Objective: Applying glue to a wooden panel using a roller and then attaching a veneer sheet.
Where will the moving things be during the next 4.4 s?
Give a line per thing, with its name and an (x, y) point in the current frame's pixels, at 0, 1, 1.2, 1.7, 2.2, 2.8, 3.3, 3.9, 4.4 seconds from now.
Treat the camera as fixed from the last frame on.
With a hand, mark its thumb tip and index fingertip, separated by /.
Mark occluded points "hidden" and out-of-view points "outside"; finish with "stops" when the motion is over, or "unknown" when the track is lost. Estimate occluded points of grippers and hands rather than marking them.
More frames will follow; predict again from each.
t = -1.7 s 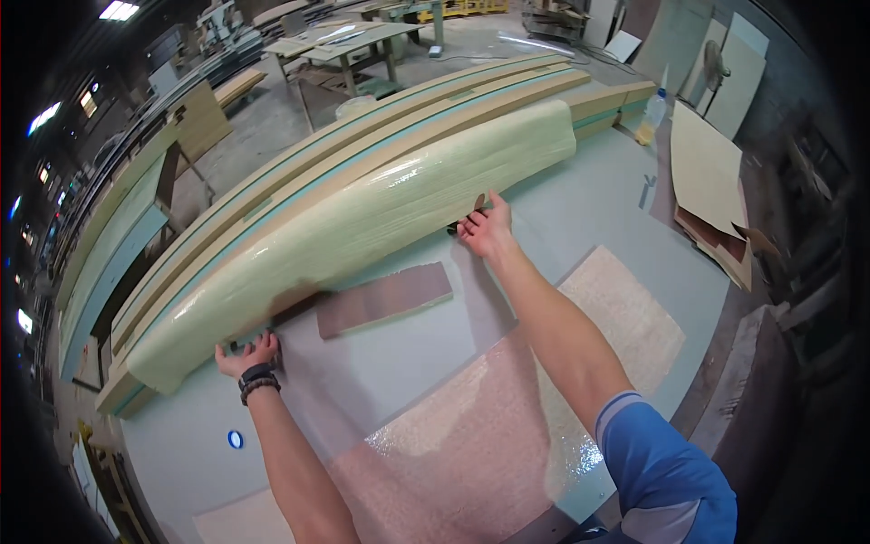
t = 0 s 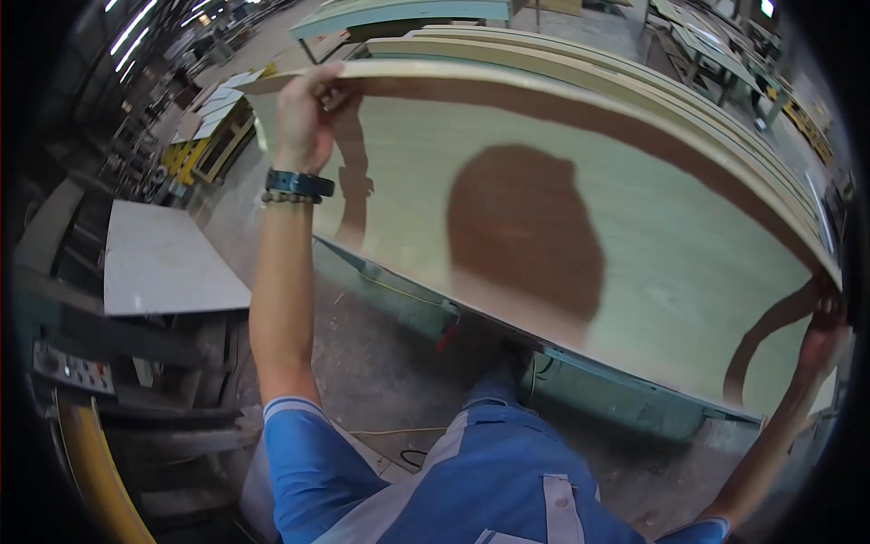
long pale wood veneer sheet: (557, 218) (548, 229) (548, 229) (540, 230) (566, 260) (553, 298) stops
left hand: (359, 91)/(366, 91) (468, 131)/(463, 138) (477, 139)/(473, 148) (476, 139)/(471, 150) (463, 129)/(460, 147) (669, 262)/(679, 232) (684, 263)/(695, 230) (687, 247)/(687, 209) (686, 266)/(689, 221)

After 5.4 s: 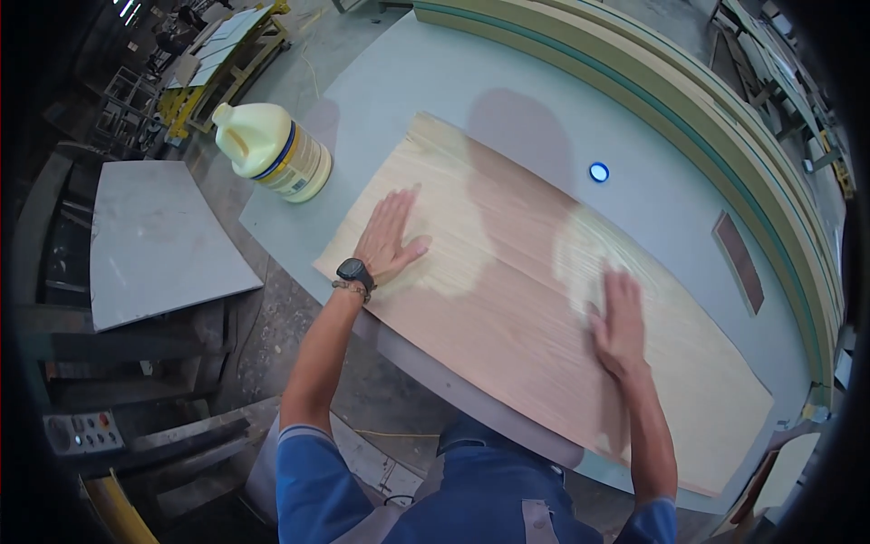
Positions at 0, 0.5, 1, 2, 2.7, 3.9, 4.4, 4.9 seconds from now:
left hand: (427, 239)/(408, 188) (468, 176)/(462, 133) (391, 249)/(379, 202) (482, 311)/(486, 252) (395, 244)/(395, 207) (679, 347)/(698, 308) (670, 341)/(686, 305) (601, 401)/(597, 366)
right hand: (600, 315)/(619, 272) (559, 269)/(587, 229) (609, 278)/(637, 247) (497, 312)/(530, 269) (508, 298)/(536, 253) (716, 403)/(740, 389) (708, 477)/(727, 463) (733, 465)/(744, 453)

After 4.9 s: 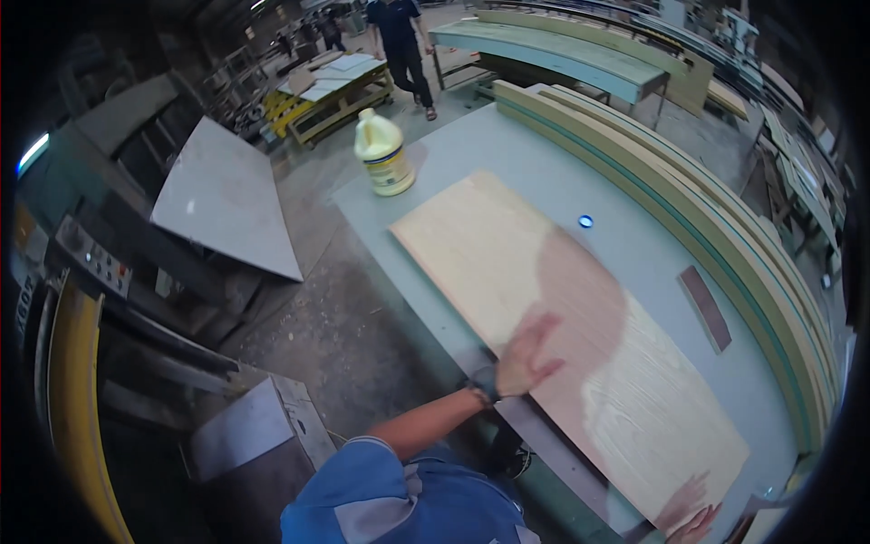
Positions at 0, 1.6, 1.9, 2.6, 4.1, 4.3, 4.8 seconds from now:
left hand: (559, 360)/(556, 319) (407, 278)/(425, 277) (426, 295)/(431, 290) (420, 281)/(419, 274) (340, 263)/(340, 274) (331, 295)/(327, 304) (323, 307)/(320, 313)
right hand: (701, 509)/(715, 502) (504, 359)/(512, 345) (491, 365)/(503, 354) (468, 389)/(482, 384) (450, 385)/(456, 386) (454, 388)/(458, 389) (472, 388)/(479, 385)

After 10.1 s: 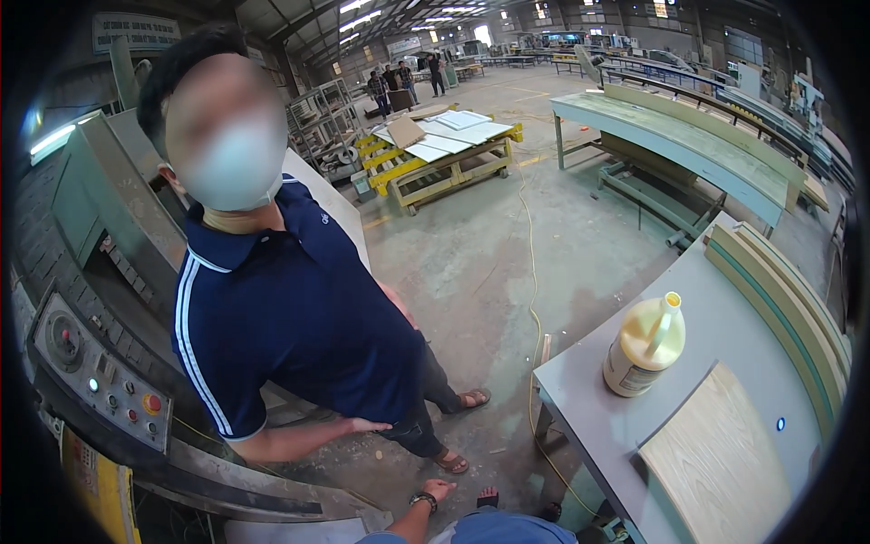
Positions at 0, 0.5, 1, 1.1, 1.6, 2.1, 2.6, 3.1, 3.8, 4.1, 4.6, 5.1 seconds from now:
left hand: (458, 483)/(451, 487) (540, 441)/(543, 448) (590, 453)/(593, 449) (582, 453)/(587, 452) (485, 418)/(500, 426) (510, 407)/(506, 409) (490, 367)/(488, 377) (490, 340)/(487, 345) (488, 148)/(478, 154) (489, 123)/(483, 131) (533, 176)/(530, 177) (531, 160)/(526, 162)
right hand: outside outside outside outside outside outside/(587, 543) (555, 533)/(547, 534) (554, 505)/(549, 499) (576, 387)/(572, 392) (592, 349)/(591, 355) (597, 242)/(593, 249) (580, 170)/(579, 174)

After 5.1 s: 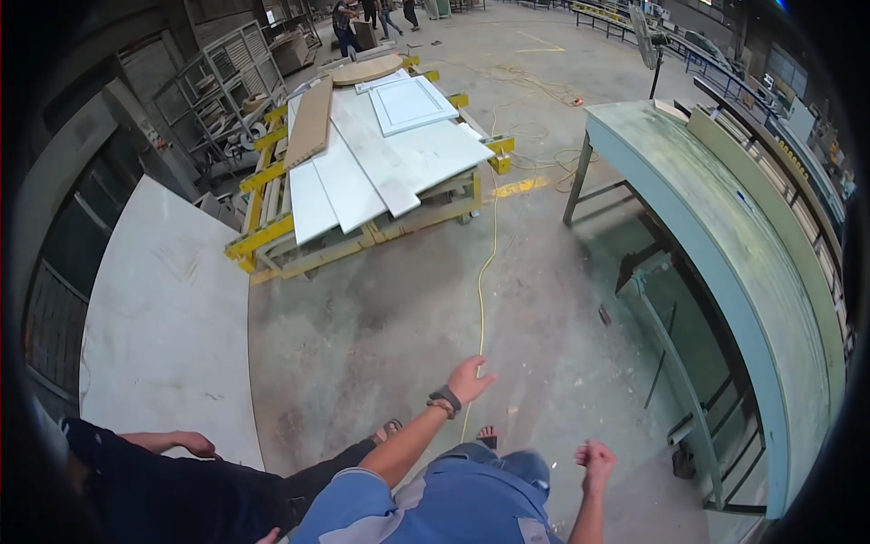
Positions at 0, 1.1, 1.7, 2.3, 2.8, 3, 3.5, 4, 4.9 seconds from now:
large white paneled cabinet door: (409, 103) (409, 103) (403, 88) (392, 69) (415, 104) (415, 109) (406, 69) (389, 50) (415, 75)
left hand: (495, 377)/(484, 361) (389, 153)/(380, 158) (362, 124)/(359, 142) (364, 118)/(366, 133) (384, 140)/(379, 153) (390, 146)/(384, 159) (338, 75)/(353, 80) (332, 39)/(342, 48) (383, 61)/(374, 64)
right hand: (593, 443)/(586, 443) (469, 135)/(470, 138) (427, 79)/(429, 81) (407, 47)/(414, 44) (465, 121)/(468, 128) (468, 126)/(472, 134) (454, 46)/(452, 51) (436, 14)/(437, 19) (466, 34)/(467, 37)

